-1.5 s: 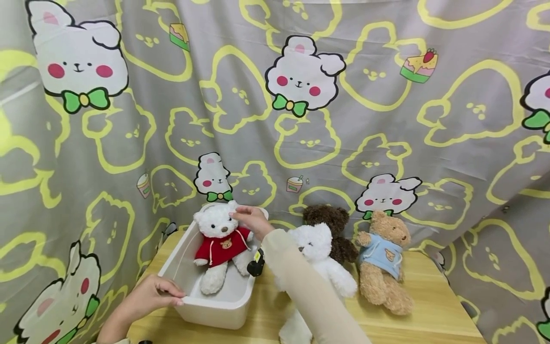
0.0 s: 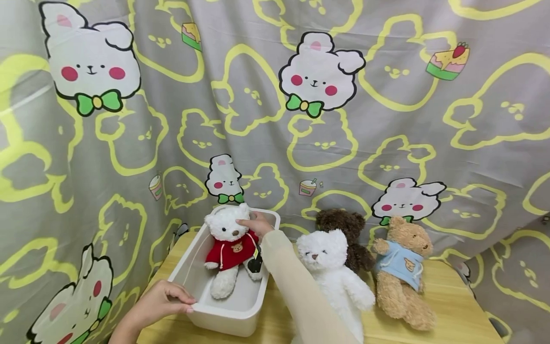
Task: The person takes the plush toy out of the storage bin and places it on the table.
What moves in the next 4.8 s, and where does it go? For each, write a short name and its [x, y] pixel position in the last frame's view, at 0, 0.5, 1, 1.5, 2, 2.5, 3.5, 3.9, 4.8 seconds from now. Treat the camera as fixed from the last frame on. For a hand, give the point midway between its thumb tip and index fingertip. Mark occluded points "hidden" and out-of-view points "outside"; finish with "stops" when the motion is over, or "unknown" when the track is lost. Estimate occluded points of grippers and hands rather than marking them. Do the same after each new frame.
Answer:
white teddy bear in red shirt: [232, 248] [230, 248] [228, 252] [222, 259] [221, 263] [229, 253] [267, 204] [312, 200] hidden
right hand: [245, 217] [237, 219] [236, 221] [226, 230] [221, 238] [238, 223] [293, 178] [341, 175] unknown

